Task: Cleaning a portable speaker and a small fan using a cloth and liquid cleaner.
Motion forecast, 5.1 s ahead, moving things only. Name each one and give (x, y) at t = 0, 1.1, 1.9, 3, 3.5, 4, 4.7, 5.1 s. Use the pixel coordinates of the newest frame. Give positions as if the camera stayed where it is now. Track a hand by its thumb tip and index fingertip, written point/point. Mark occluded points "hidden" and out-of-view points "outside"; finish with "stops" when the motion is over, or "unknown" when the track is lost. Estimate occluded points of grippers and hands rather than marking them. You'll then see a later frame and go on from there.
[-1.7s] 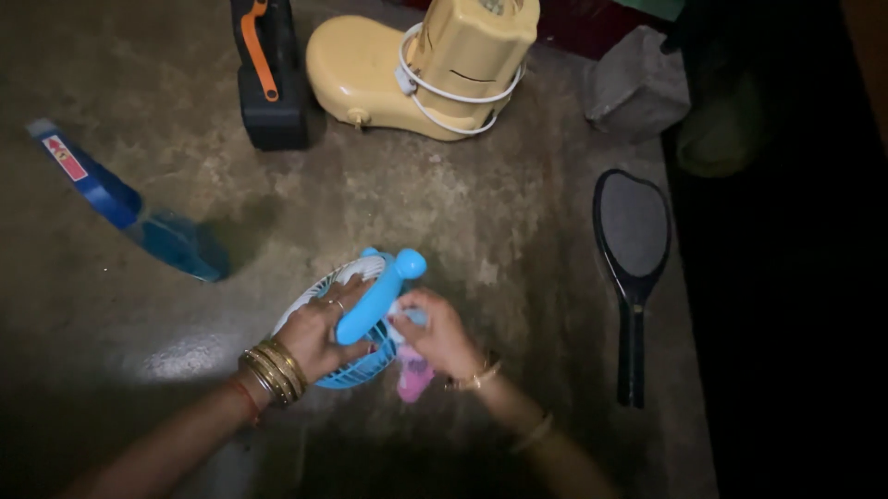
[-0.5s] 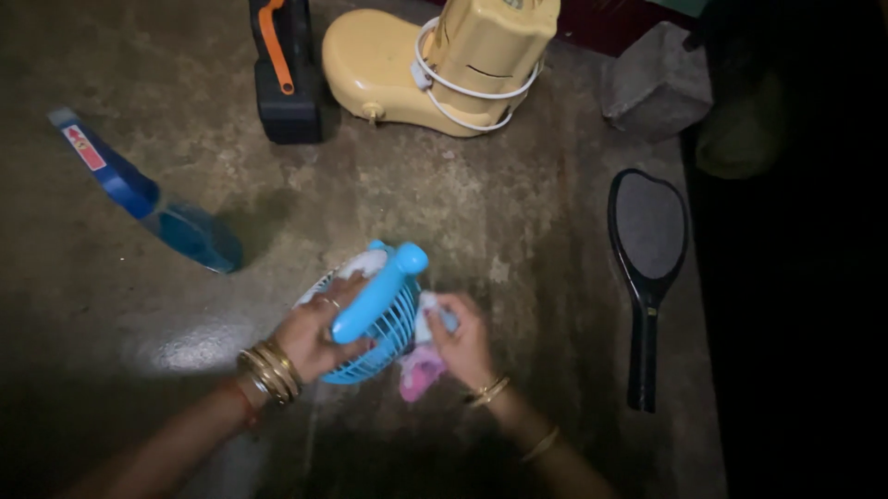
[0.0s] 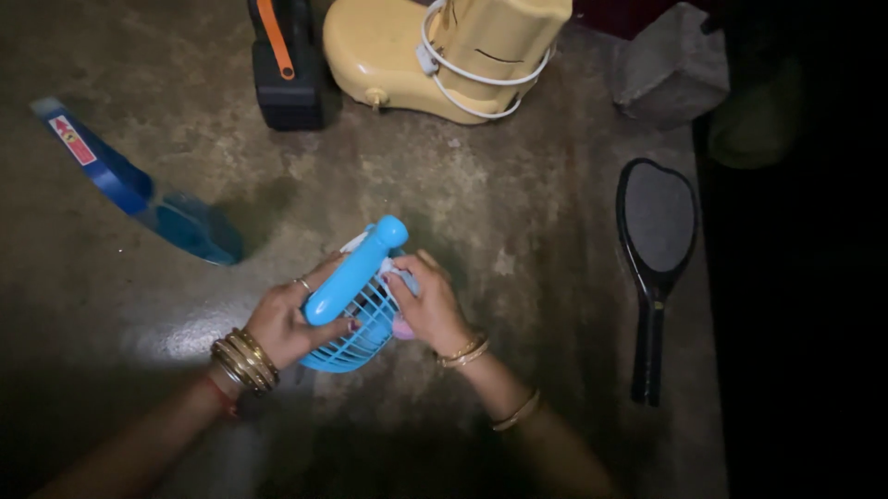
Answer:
small blue and white fan: (355, 298) (324, 319) (361, 302) (349, 304) (332, 308) (338, 303) (339, 312) (364, 320)
pink and pale blue cloth: (401, 295) (380, 341) (401, 346) (393, 337) (406, 361) (366, 339) (373, 338) (374, 317)
left hand: (354, 328)/(348, 255) (358, 299)/(333, 233) (361, 334)/(356, 255) (366, 329)/(339, 241) (336, 327)/(307, 263) (344, 332)/(318, 265) (343, 338)/(321, 273) (362, 346)/(349, 298)
right hand: (388, 278)/(393, 269) (366, 288)/(371, 277) (411, 320)/(411, 308) (396, 316)/(396, 302) (387, 345)/(382, 328) (368, 332)/(363, 313) (380, 332)/(376, 314) (366, 340)/(360, 304)

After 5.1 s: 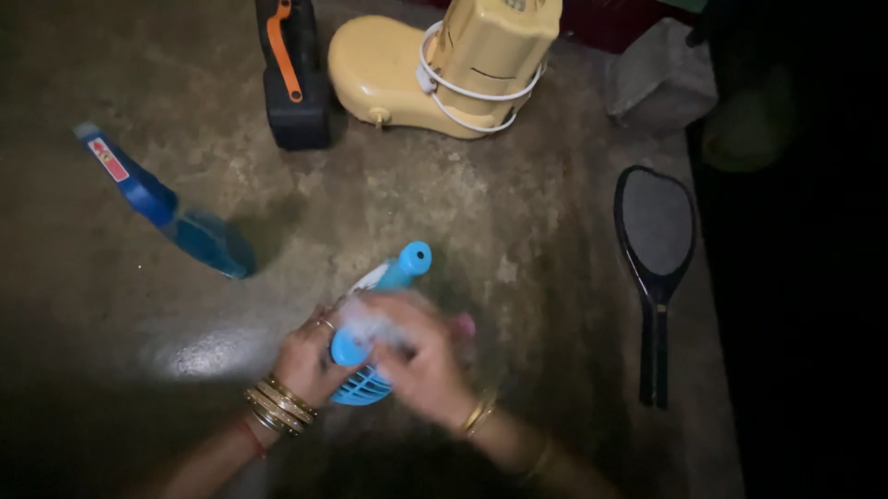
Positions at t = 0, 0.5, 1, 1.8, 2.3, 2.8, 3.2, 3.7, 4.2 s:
small blue and white fan: (372, 327) (356, 350) (345, 347) (343, 350) (348, 337) (345, 325) (381, 324) (388, 320) (367, 314)
pink and pale blue cloth: (382, 322) (431, 356) (414, 339) (419, 329) (449, 305) (373, 332) (476, 295) (451, 294) (433, 289)
left hand: (370, 353)/(357, 306) (371, 392)/(389, 326) (366, 394)/(396, 336) (364, 390)/(387, 349) (381, 376)/(403, 313) (374, 367)/(386, 319) (366, 350)/(357, 288) (365, 362)/(365, 289) (320, 322)/(315, 280)
right hand: (374, 344)/(368, 309) (417, 299)/(416, 291) (416, 300)/(414, 291) (427, 309)/(422, 302) (457, 308)/(458, 293) (378, 348)/(380, 314) (491, 273)/(475, 265) (451, 285)/(443, 264) (435, 284)/(433, 266)

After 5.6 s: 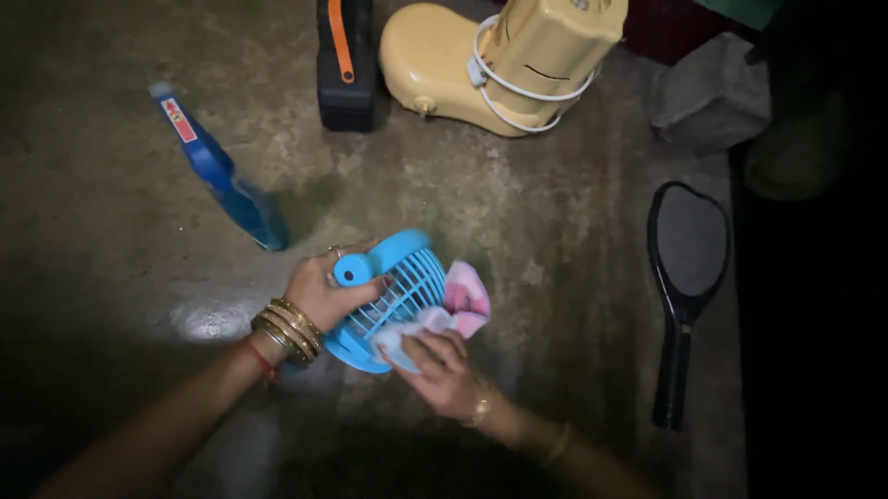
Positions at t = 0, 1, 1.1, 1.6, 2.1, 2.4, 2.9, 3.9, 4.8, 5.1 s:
small blue and white fan: (386, 302) (396, 305) (398, 306) (392, 307) (397, 306) (400, 310) (401, 313) (388, 317) (390, 327) (392, 327)
pink and pale blue cloth: (441, 315) (437, 339) (433, 335) (475, 292) (424, 300) (425, 309) (425, 316) (403, 321) (444, 340) (424, 330)
left hand: (383, 286)/(373, 245) (398, 298)/(383, 254) (402, 302)/(388, 256) (400, 306)/(386, 255) (399, 300)/(383, 251) (405, 309)/(388, 253) (409, 311)/(395, 257) (380, 330)/(378, 270) (352, 348)/(353, 293) (364, 353)/(361, 285)
right hand: (411, 368)/(391, 350) (431, 359)/(418, 346) (421, 352)/(409, 338) (458, 321)/(458, 304) (413, 341)/(402, 323) (412, 334)/(403, 315) (414, 319)/(415, 302) (400, 329)/(398, 306) (451, 351)/(446, 331) (423, 353)/(424, 324)

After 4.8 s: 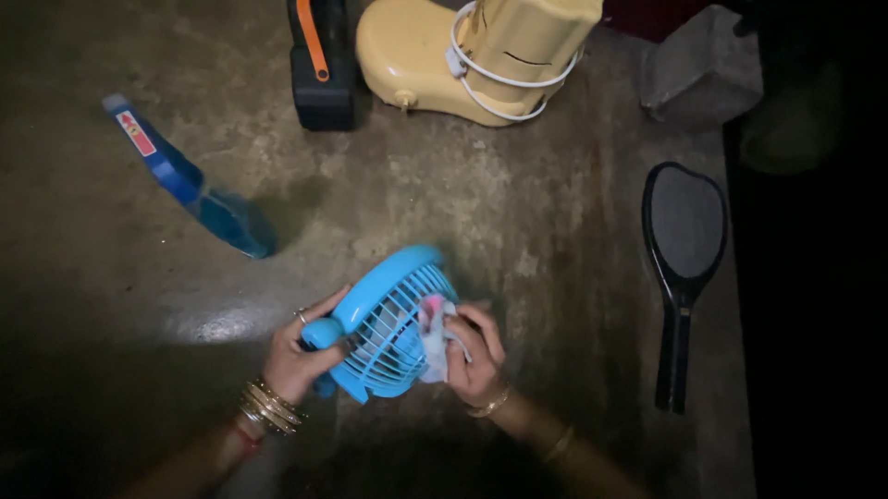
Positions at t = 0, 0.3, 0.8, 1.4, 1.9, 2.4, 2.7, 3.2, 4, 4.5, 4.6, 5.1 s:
small blue and white fan: (382, 323) (383, 323) (385, 327) (389, 331) (389, 335) (384, 306) (382, 300) (379, 296) (411, 275) (400, 286) (397, 287) (342, 284)
pink and pale blue cloth: (437, 334) (415, 325) (400, 327) (423, 326) (453, 339) (427, 324) (411, 322) (423, 312) (436, 365) (427, 370) (421, 370) (421, 305)
left hand: (344, 347)/(342, 291) (356, 351)/(350, 282) (361, 356)/(360, 290) (354, 355)/(353, 294) (358, 363)/(356, 299) (374, 337)/(363, 281) (375, 343)/(367, 281) (366, 330)/(353, 270) (382, 368)/(383, 304) (383, 334)/(333, 264) (383, 308)/(325, 233) (298, 272)/(283, 218)
right hand: (444, 345)/(438, 325) (415, 348)/(414, 319) (402, 342)/(379, 323) (418, 368)/(396, 348) (460, 298)/(460, 285) (441, 332)/(434, 318) (411, 338)/(399, 326) (426, 320)/(424, 300) (425, 339)/(440, 283) (403, 351)/(450, 281) (397, 353)/(447, 284) (425, 335)/(433, 314)

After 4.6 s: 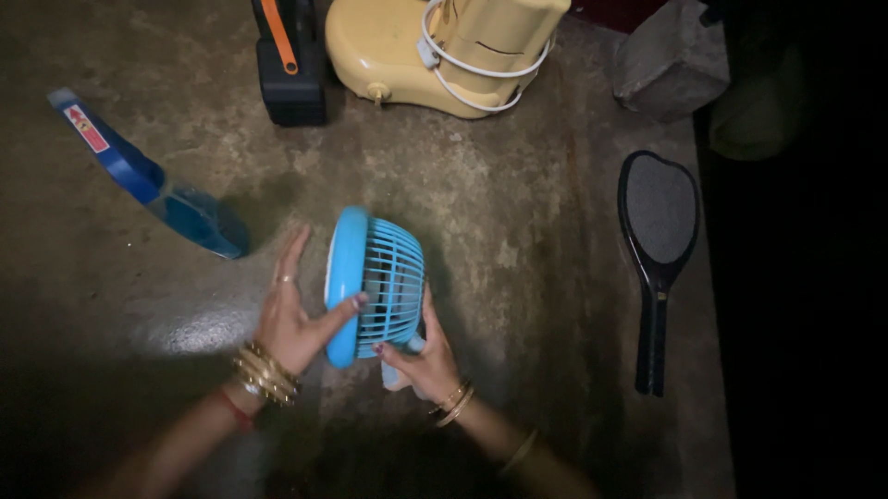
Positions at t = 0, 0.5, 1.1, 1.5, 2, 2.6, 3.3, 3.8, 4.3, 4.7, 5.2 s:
small blue and white fan: (375, 286) (318, 284) (304, 280) (322, 288) (326, 290) (339, 282) (357, 271) (379, 273) (390, 257) (381, 263) (387, 252)
pink and pale blue cloth: (402, 367) (398, 301) (341, 244) (446, 283) (386, 308) (347, 260) (362, 301) (424, 240) (430, 283) (411, 221) (480, 239)
left hand: (360, 306)/(299, 233) (272, 274)/(254, 221) (270, 263)/(249, 222) (274, 266)/(256, 229) (291, 259)/(279, 233) (303, 247)/(292, 221) (316, 236)/(304, 208) (353, 239)/(341, 203) (369, 231)/(358, 189) (383, 235)/(376, 191) (378, 226)/(368, 183)
right hand: (377, 351)/(425, 281) (403, 331)/(410, 310) (352, 246)/(353, 219) (477, 254)/(467, 249) (383, 338)/(406, 283) (363, 223)/(364, 213) (379, 301)/(400, 258) (440, 261)/(457, 225) (451, 274)/(456, 250) (426, 272)/(431, 244) (493, 246)/(495, 238)

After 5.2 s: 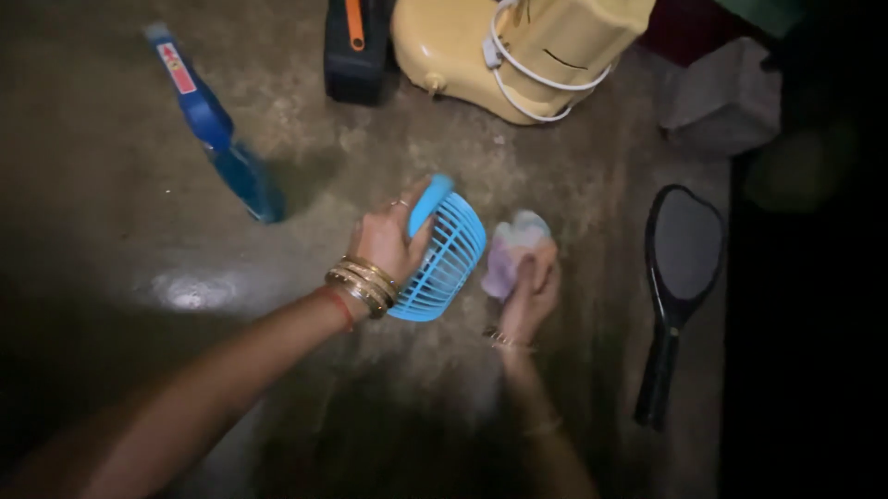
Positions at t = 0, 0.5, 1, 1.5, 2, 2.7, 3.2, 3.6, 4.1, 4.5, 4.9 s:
small blue and white fan: (433, 252) (437, 257) (435, 256) (435, 261) (445, 266) (445, 255) (466, 277) (459, 301) (445, 305) (447, 316) (441, 313)
pink and pale blue cloth: (513, 254) (470, 284) (468, 231) (458, 220) (500, 259) (521, 233) (540, 320) (531, 298) (517, 266) (503, 233) (546, 271)
left hand: (429, 225)/(426, 181) (426, 223)/(422, 181) (431, 227)/(427, 180) (432, 230)/(428, 184) (433, 257)/(430, 214) (375, 248)/(362, 220) (379, 214)/(409, 234) (430, 245)/(439, 225) (364, 240)/(398, 232) (358, 325)/(381, 274) (360, 374)/(360, 346)
right hand: (527, 263)/(527, 255) (491, 262)/(476, 250) (469, 275)/(474, 256) (489, 272)/(497, 248) (489, 290)/(501, 271) (466, 274)/(508, 248) (546, 293)/(529, 285) (525, 308)/(500, 299) (518, 293)/(491, 277) (526, 300)/(524, 267) (565, 282)/(557, 276)

